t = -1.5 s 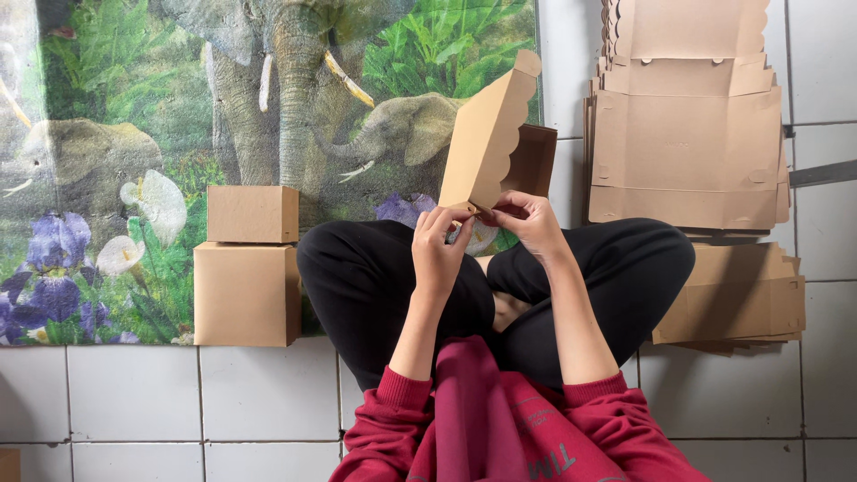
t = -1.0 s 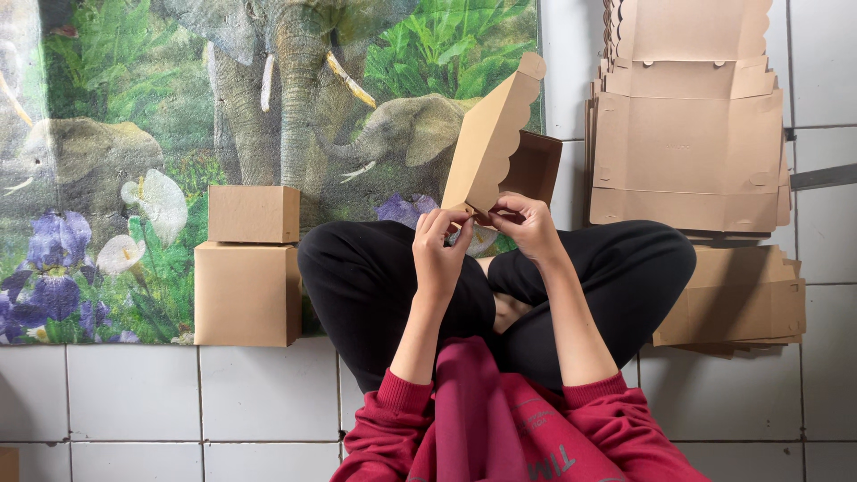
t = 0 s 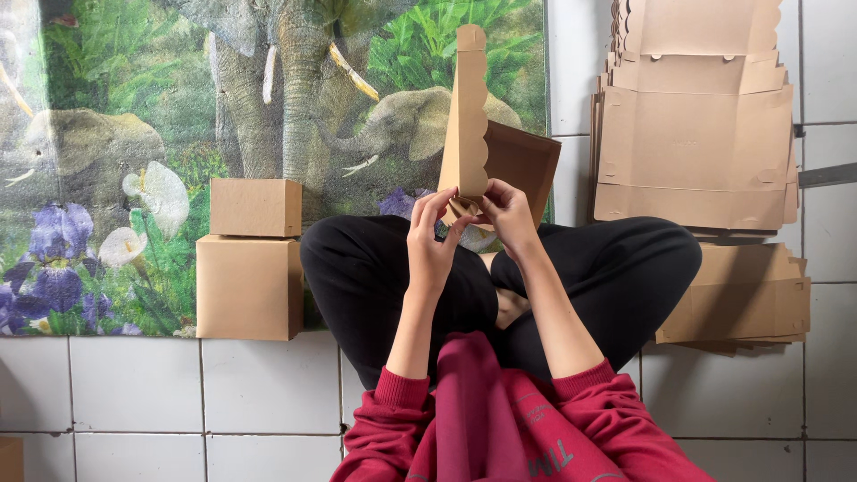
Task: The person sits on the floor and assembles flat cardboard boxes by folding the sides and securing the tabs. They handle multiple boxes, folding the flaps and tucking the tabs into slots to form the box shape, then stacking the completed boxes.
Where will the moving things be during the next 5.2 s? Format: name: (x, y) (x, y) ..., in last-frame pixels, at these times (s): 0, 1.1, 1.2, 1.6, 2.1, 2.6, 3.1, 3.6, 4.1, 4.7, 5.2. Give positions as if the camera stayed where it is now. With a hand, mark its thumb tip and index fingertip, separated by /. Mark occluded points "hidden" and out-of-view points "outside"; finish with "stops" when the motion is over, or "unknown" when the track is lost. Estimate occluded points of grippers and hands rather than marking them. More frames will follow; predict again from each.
brown cardboard box with scalloped lid: (493, 150) (496, 154) (495, 153) (485, 151) (471, 149) (464, 152) (460, 153) (463, 155) (468, 157) (474, 155) (475, 157)
left hand: (469, 215)/(450, 187) (468, 211)/(444, 192) (464, 213)/(442, 194) (455, 210)/(432, 185) (406, 204)/(399, 199) (401, 205)/(392, 200) (399, 206)/(373, 191) (407, 208)/(386, 189) (408, 208)/(403, 187) (411, 209)/(411, 188) (421, 210)/(419, 187)
right hand: (473, 195)/(471, 194) (465, 205)/(465, 215) (462, 203)/(463, 215) (455, 201)/(449, 201) (406, 192)/(403, 188) (400, 193)/(397, 188) (401, 203)/(404, 191) (406, 216)/(408, 209) (424, 199)/(421, 203) (422, 210)/(443, 196) (425, 215)/(450, 198)

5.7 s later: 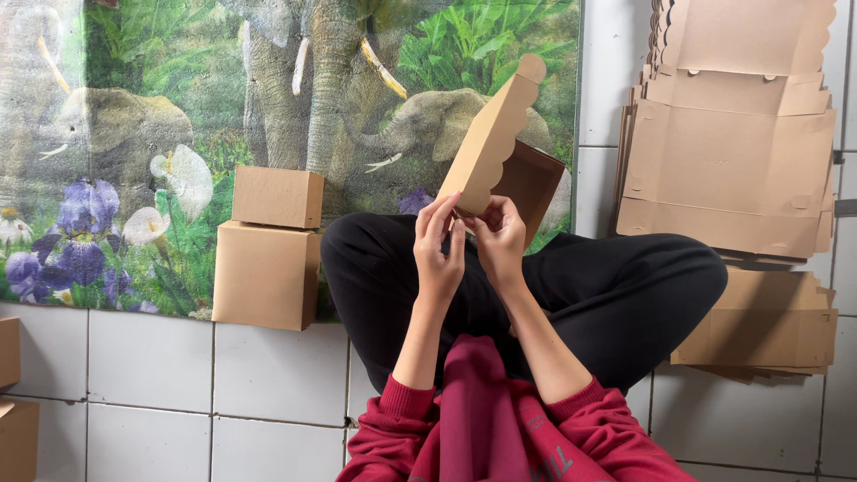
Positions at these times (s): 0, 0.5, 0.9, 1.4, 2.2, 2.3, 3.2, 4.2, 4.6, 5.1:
brown cardboard box with scalloped lid: (502, 161) (497, 165) (491, 158) (485, 169) (517, 167) (540, 164) (492, 164) (490, 169) stops
left hand: (457, 219)/(455, 194) (445, 217)/(448, 193) (426, 219)/(432, 219) (429, 218)/(439, 213) (438, 219)/(433, 201) (441, 217)/(439, 203) (456, 194)/(456, 193) (487, 210)/(491, 210) (480, 207)/(483, 211) (486, 210)/(478, 216)
right hand: (463, 215)/(475, 203) (451, 223)/(471, 211) (468, 215)/(484, 208) (507, 202)/(522, 192) (590, 138)/(587, 144) (609, 145)/(604, 150) (455, 229)/(472, 211) (502, 190)/(504, 195) (506, 196)/(508, 197) (513, 202)/(516, 201)

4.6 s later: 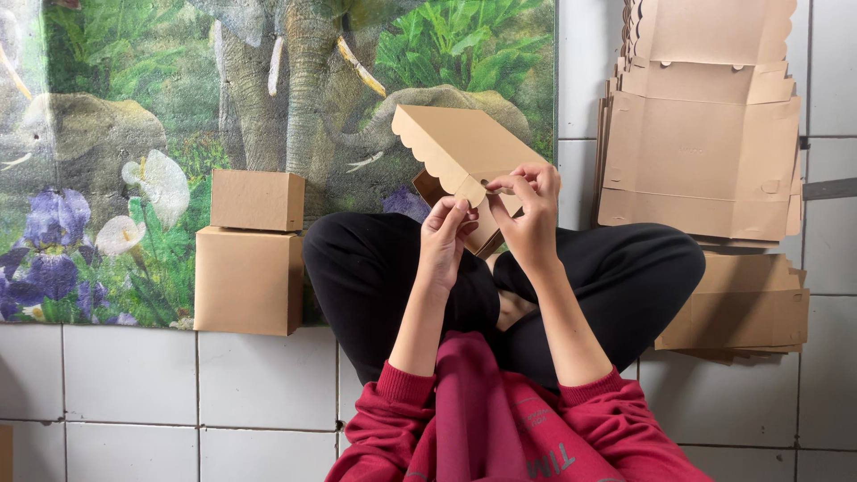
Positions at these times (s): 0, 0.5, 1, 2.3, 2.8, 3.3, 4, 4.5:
left hand: (465, 202)/(468, 207) (471, 205)/(463, 211) (484, 206)/(477, 214) (491, 208)/(488, 213) (492, 212)/(489, 214) (492, 215)/(489, 218) (506, 211)/(503, 212) (509, 209)/(503, 206)
right hand: (490, 190)/(492, 191) (497, 196)/(500, 194) (497, 205)/(503, 202) (509, 210)/(514, 209) (510, 210)/(514, 209) (500, 219)/(514, 210) (517, 209)/(523, 203) (521, 202)/(523, 203)

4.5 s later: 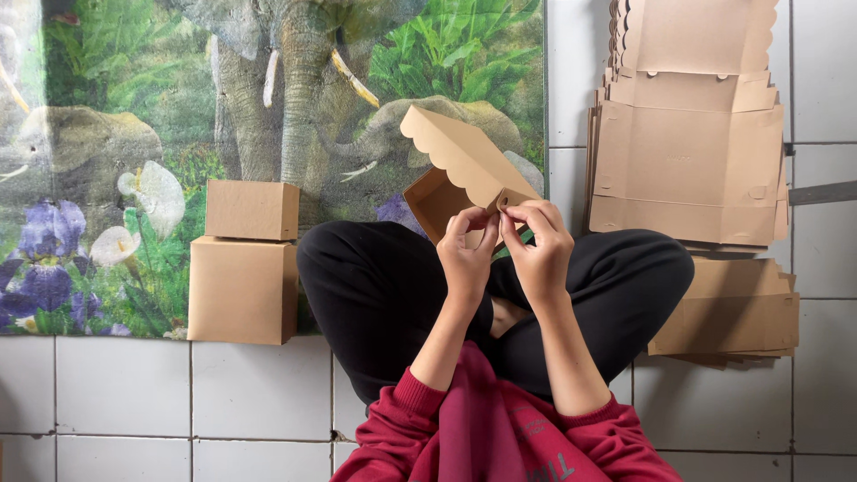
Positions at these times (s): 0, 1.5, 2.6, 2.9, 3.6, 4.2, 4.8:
brown cardboard box with scalloped lid: (470, 171) (466, 169) (472, 170) (481, 166) (486, 172) (508, 183) (508, 179)
left hand: (497, 218)/(491, 215) (472, 210)/(476, 213) (476, 207)/(471, 210) (490, 208)/(482, 210) (500, 218)/(491, 216) (450, 227)/(437, 215) (467, 253)/(438, 222)
right hand: (507, 211)/(509, 212) (482, 220)/(483, 219) (498, 224)/(502, 199) (494, 223)/(511, 181) (507, 222)/(520, 185) (554, 207)/(583, 176) (560, 222)/(582, 196)

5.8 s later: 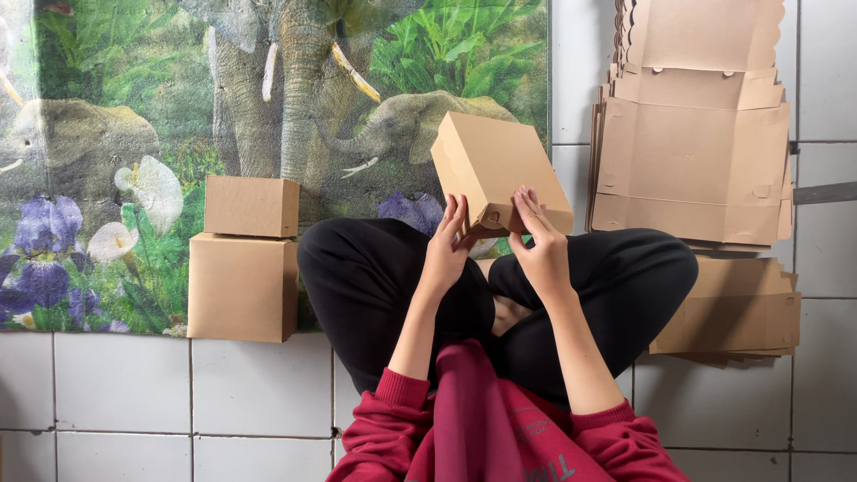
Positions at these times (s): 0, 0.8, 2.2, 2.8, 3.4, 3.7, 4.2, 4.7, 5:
brown cardboard box with scalloped lid: (499, 173) (508, 169) (491, 139) (483, 149) stops
left hand: (476, 238)/(462, 194) (489, 221)/(476, 189) (455, 178)/(442, 164) (438, 201)/(430, 181) (441, 209)/(428, 175) (436, 203)/(444, 174) (435, 191)/(450, 171) stops
right hand: (514, 227)/(514, 195) (511, 233)/(518, 191) (552, 207)/(569, 174) (509, 211)/(524, 175) (510, 207)/(516, 175) (512, 207)/(517, 174) (466, 201)/(455, 175) (470, 193)/(455, 175) (482, 193)/(462, 168)

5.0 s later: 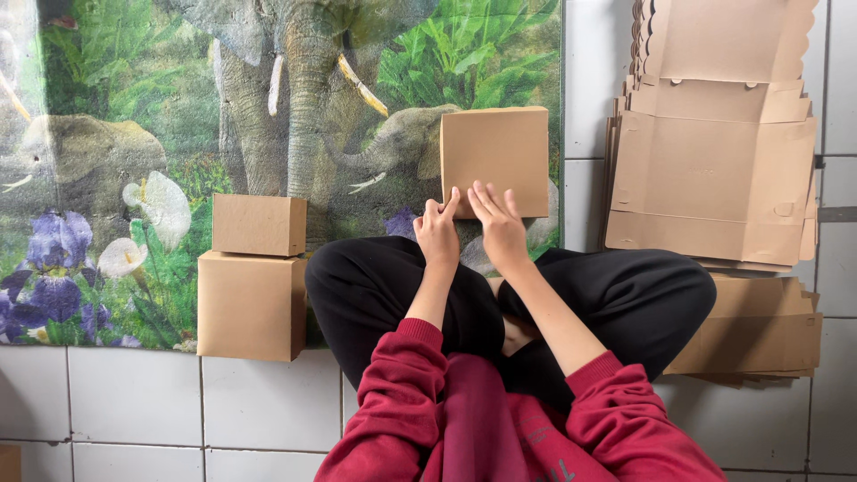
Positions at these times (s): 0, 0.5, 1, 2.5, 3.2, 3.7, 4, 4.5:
brown cardboard box with scalloped lid: (494, 163) (494, 161) (496, 160) (512, 213) (515, 222) stops
left hand: (446, 214)/(457, 192) (447, 221)/(457, 192) (448, 222)/(457, 191) (462, 181)/(462, 170) (466, 186)/(465, 179) (466, 186)/(465, 179) (466, 190)/(464, 182) (467, 232)/(445, 215)
right hand: (491, 215)/(470, 189) (524, 216)/(519, 178) (521, 213)/(518, 178) (489, 180)/(470, 165) (505, 186)/(483, 174) (546, 183)/(528, 166) (545, 183)/(528, 170) (537, 266)/(526, 253)

